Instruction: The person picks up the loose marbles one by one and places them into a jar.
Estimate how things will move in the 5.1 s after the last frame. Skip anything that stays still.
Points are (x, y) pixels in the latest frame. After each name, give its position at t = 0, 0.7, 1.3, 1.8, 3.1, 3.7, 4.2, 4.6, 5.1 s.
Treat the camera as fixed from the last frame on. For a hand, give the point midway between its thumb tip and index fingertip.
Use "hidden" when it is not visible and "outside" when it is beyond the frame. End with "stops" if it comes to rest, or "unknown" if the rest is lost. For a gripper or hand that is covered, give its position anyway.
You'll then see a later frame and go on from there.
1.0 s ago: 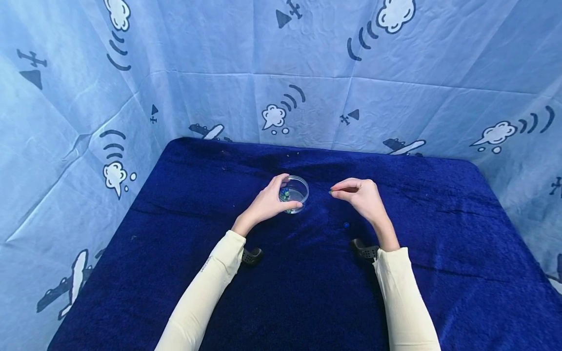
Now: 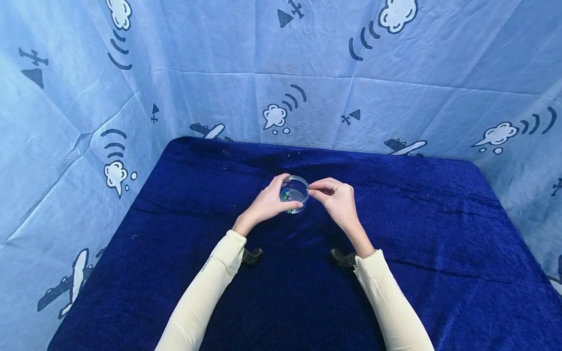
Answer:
small dark glass marble: (308, 189) (301, 191) (301, 191) (300, 191) (300, 191) (291, 189) stops

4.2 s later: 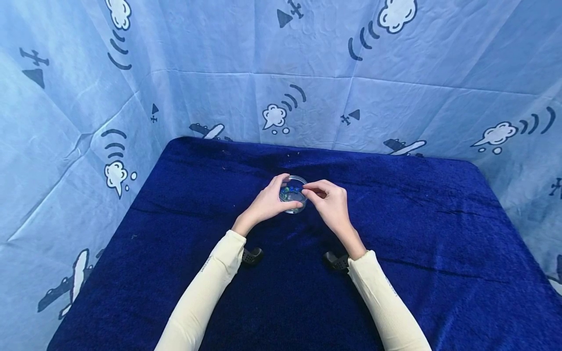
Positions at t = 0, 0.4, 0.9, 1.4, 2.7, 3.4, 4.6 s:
small blue glass marble: hidden hidden hidden (346, 225) (346, 225) (346, 225) (334, 203)
right hand: (314, 189) (317, 188) (323, 185) (329, 188) (353, 221) (353, 224) (344, 202)

